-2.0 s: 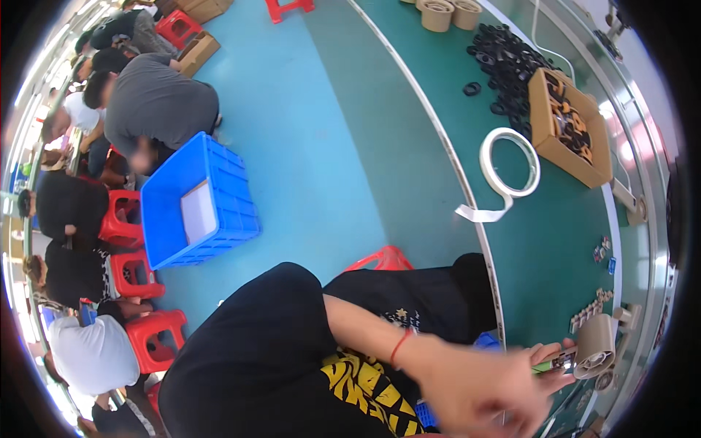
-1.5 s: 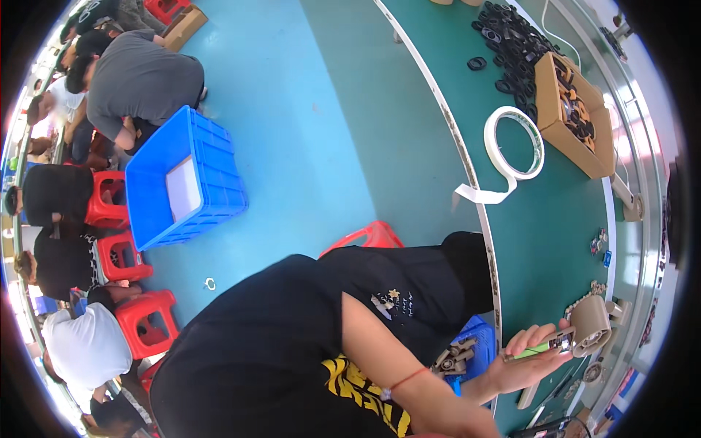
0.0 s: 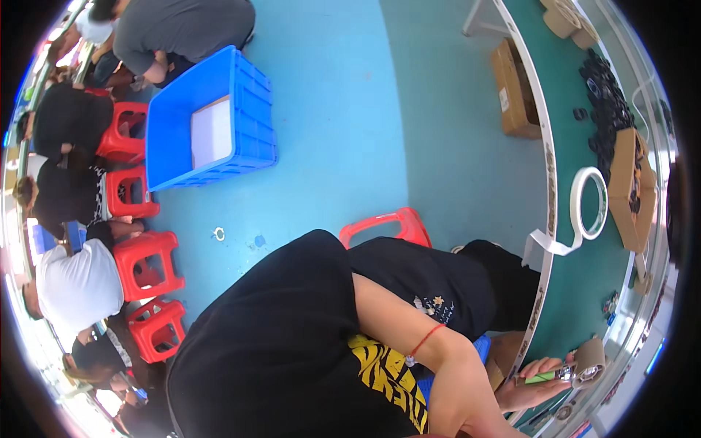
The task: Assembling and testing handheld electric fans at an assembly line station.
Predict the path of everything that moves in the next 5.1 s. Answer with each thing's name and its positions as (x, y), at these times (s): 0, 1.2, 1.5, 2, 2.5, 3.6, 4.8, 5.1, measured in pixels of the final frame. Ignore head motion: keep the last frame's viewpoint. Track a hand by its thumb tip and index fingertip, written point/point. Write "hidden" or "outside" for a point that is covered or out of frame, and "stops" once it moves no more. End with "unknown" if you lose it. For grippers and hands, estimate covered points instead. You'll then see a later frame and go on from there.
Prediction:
beige handheld fan with exposed green battery: (576, 369) (581, 361) (583, 359) (591, 352) (591, 351) (563, 371) stops
left hand: outside outside outside (246, 416)/outside (163, 405)/outside outside outside outside
right hand: (571, 382)/(573, 351) (578, 378)/(578, 341) (579, 373)/(578, 344) (586, 366)/(584, 338) (589, 363)/(587, 334) (559, 387)/(558, 352) (558, 379)/(559, 347) (556, 381)/(558, 348)

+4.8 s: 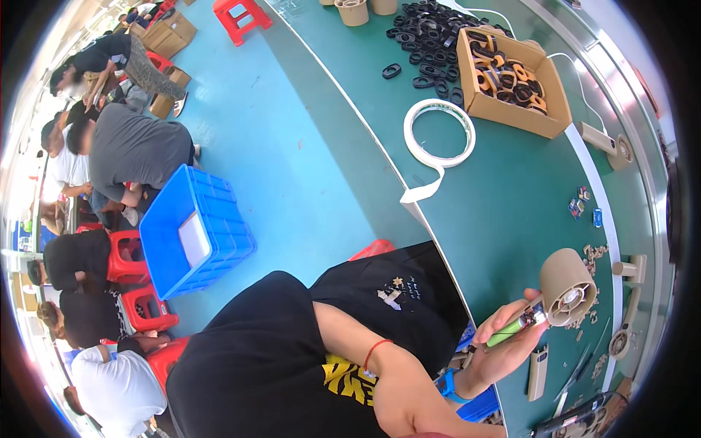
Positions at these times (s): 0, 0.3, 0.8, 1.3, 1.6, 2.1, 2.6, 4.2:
beige handheld fan with exposed green battery: (549, 306) (547, 307) (544, 306) (578, 346) (514, 279) (512, 278) (516, 287) (516, 280)
left hand: outside outside (448, 436)/(444, 418) (523, 271)/(523, 259) (519, 226)/(533, 205) (526, 246)/(540, 208) (513, 306)/(547, 208) (511, 289)/(543, 211)
right hand: (551, 322)/(531, 287) (549, 325)/(530, 289) (550, 319)/(525, 288) (571, 363)/(556, 328) (524, 294)/(491, 266) (530, 293)/(488, 266) (533, 299)/(494, 280) (527, 295)/(486, 276)

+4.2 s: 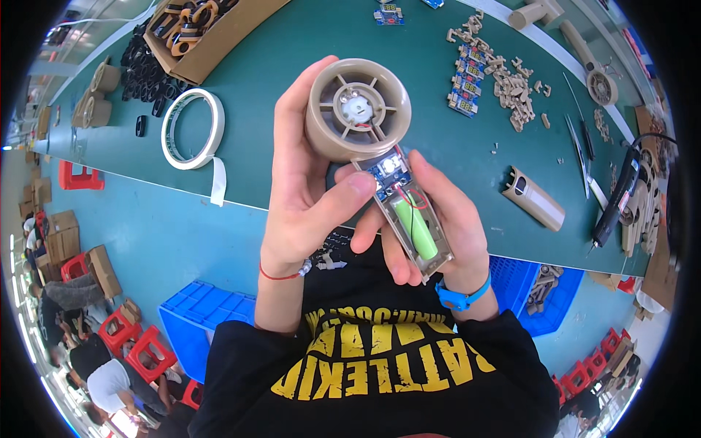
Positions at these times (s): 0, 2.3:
beige handheld fan with exposed green battery: (378, 157) (425, 176)
left hand: (369, 178)/(321, 66) (413, 204)/(407, 172)
right hand: (422, 149)/(349, 182) (632, 148)/(565, 44)

